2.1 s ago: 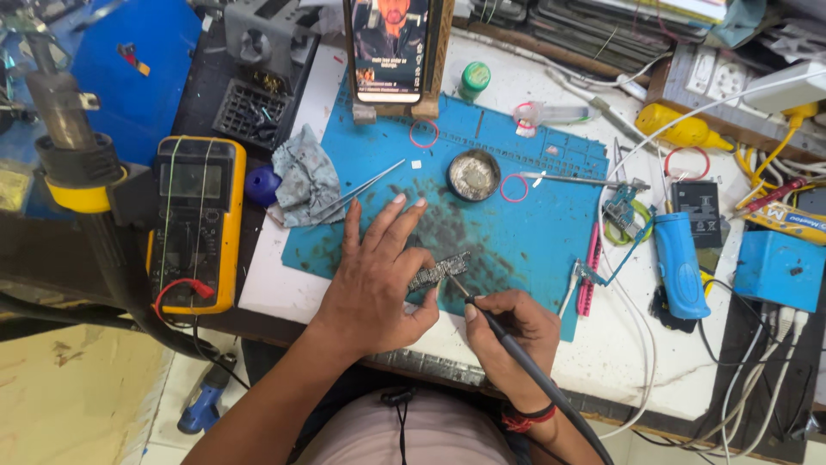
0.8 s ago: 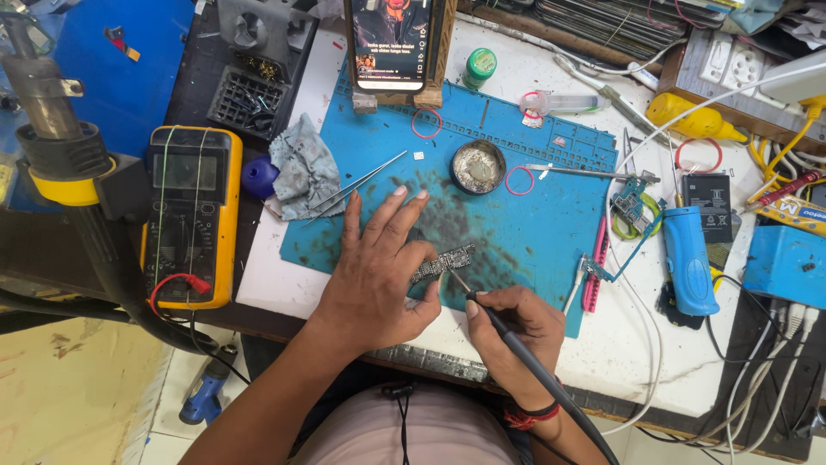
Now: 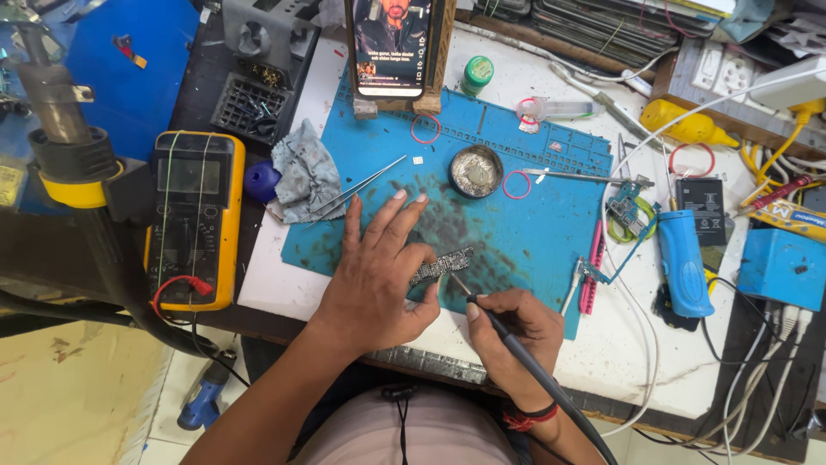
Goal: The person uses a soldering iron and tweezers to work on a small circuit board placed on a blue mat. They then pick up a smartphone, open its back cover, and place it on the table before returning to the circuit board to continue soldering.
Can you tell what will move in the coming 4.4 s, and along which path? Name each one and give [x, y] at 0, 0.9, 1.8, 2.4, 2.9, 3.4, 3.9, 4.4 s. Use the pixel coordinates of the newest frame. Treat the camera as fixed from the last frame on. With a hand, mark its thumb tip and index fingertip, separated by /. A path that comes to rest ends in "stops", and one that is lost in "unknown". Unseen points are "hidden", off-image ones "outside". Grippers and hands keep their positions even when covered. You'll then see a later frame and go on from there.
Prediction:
soldering iron: [520, 353] [402, 195] [208, 76] stops
small circuit board: [439, 266] hidden [410, 245] [424, 253] [436, 260] stops
left hand: [431, 288]/[424, 262] [421, 267]/[406, 239] [430, 269]/[413, 232] [431, 278]/[424, 225] [435, 278]/[435, 247] [356, 289]/[359, 269] [114, 382]/[133, 374] [429, 286]/[417, 248]
right hand: [475, 309]/[483, 305] [347, 172]/[344, 131] [298, 90]/[292, 35] [388, 233]/[392, 208] [545, 257]/[556, 245] [632, 258]/[642, 272] [614, 292]/[623, 307] outside

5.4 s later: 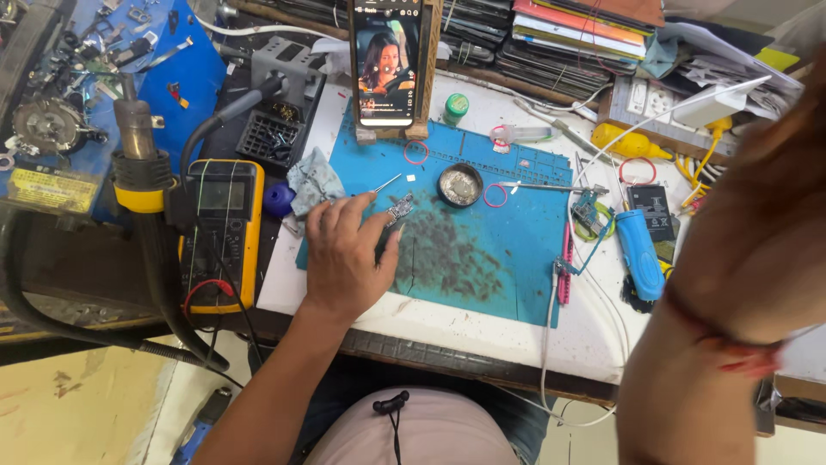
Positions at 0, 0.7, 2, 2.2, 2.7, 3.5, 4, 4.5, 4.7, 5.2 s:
green smartphone: hidden [466, 252] [439, 261] [432, 269] stops
left hand: [397, 234]/[386, 216] [422, 250]/[482, 225] [378, 221]/[463, 227] [378, 219]/[464, 243] [382, 217]/[463, 237] [386, 218]/[460, 235] [385, 219]/[458, 239] [385, 219]/[459, 236] [385, 219]/[459, 237] [388, 218]/[460, 243]
right hand: outside [457, 321]/[499, 258] [481, 322]/[466, 300] [476, 328]/[461, 304] [495, 319]/[472, 297] [488, 320]/[467, 299] stops

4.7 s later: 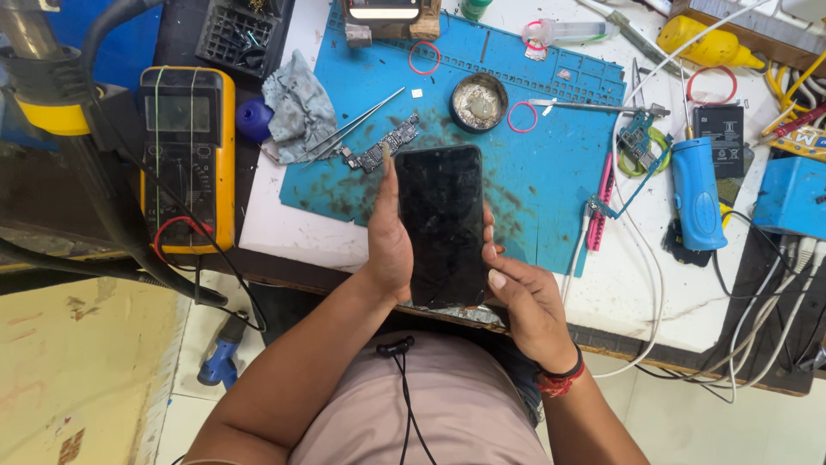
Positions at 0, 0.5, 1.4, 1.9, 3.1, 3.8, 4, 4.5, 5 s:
green smartphone: [440, 226] [442, 227] [464, 247] [468, 252] [380, 190] [381, 190] [378, 188] [376, 180] [380, 171]
phone screen panel with silver back: hidden hidden hidden hidden [496, 285] [497, 265] [496, 265] [496, 264] [506, 269]
left hand: [379, 159]/[471, 184] [383, 158]/[472, 191] [426, 181]/[488, 182] [447, 189]/[515, 223] [297, 235]/[401, 155] [298, 230]/[397, 157] [295, 227]/[391, 155] [294, 210]/[388, 148] [278, 183]/[398, 141]
right hand: [497, 278]/[479, 255] [497, 279]/[477, 257] [501, 219]/[503, 200] [518, 209]/[518, 201] [538, 339]/[550, 351] [545, 314]/[550, 325] [548, 313]/[553, 319] [550, 315]/[555, 318] [558, 314]/[569, 316]

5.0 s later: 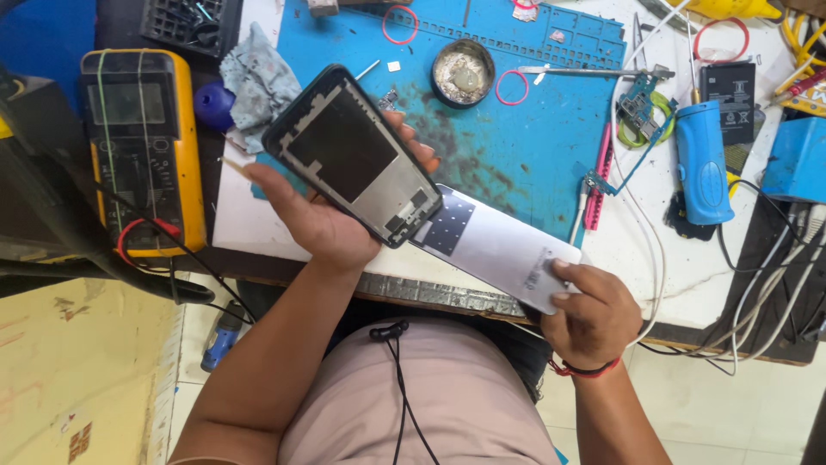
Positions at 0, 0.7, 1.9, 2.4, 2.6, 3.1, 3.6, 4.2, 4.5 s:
green smartphone: [352, 155] [363, 158] [459, 241] [445, 226] [424, 202] [439, 209] [438, 206] [446, 196] [449, 198]
phone screen panel with silver back: [497, 249] [564, 228] hidden hidden hidden hidden hidden hidden hidden
left hand: [240, 175]/[371, 121] [249, 145]/[397, 120] [433, 155]/[498, 177] [415, 178]/[493, 199] [416, 177]/[476, 153] [437, 189]/[456, 170] [443, 189]/[455, 169] [448, 176]/[465, 143] [458, 182]/[479, 157]
right hand: [552, 293]/[563, 296] [612, 278]/[642, 296] [462, 209]/[492, 140] [525, 228]/[528, 213] [510, 266]/[478, 257] [495, 280]/[489, 254] [483, 275]/[481, 247] [462, 275]/[499, 219] [466, 270]/[488, 229]

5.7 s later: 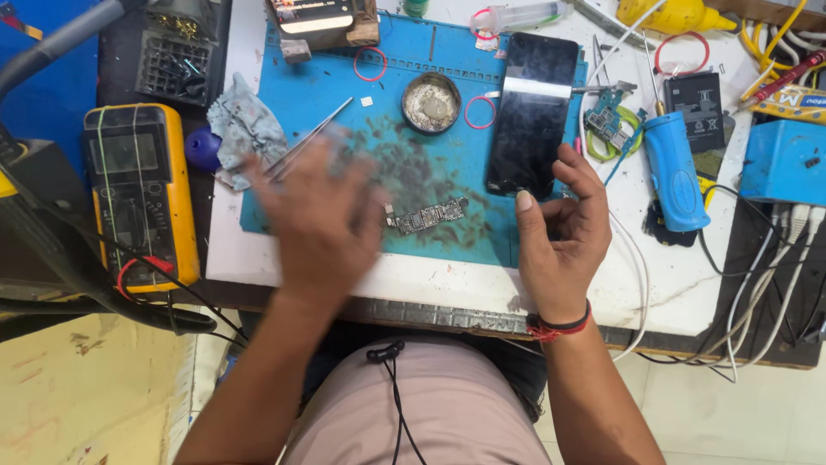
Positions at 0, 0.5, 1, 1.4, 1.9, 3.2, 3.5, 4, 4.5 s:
metal tweezers: [310, 136] [317, 129] [256, 115] [229, 111] [462, 265] [502, 259] [503, 261] [498, 257] [507, 260]
grey-blue cleaning cloth: [245, 129] [245, 129] [267, 150] [254, 175] stops
left hand: [384, 191]/[369, 169] [293, 158]/[292, 154] [258, 132]/[254, 136] [250, 135]/[226, 130] [418, 272]/[434, 255] [423, 245]/[418, 219] stops
right hand: [524, 197]/[559, 166] [529, 199]/[555, 175] [533, 202]/[549, 184] [519, 210]/[532, 194] [440, 268]/[427, 236] [469, 240]/[474, 228] stops

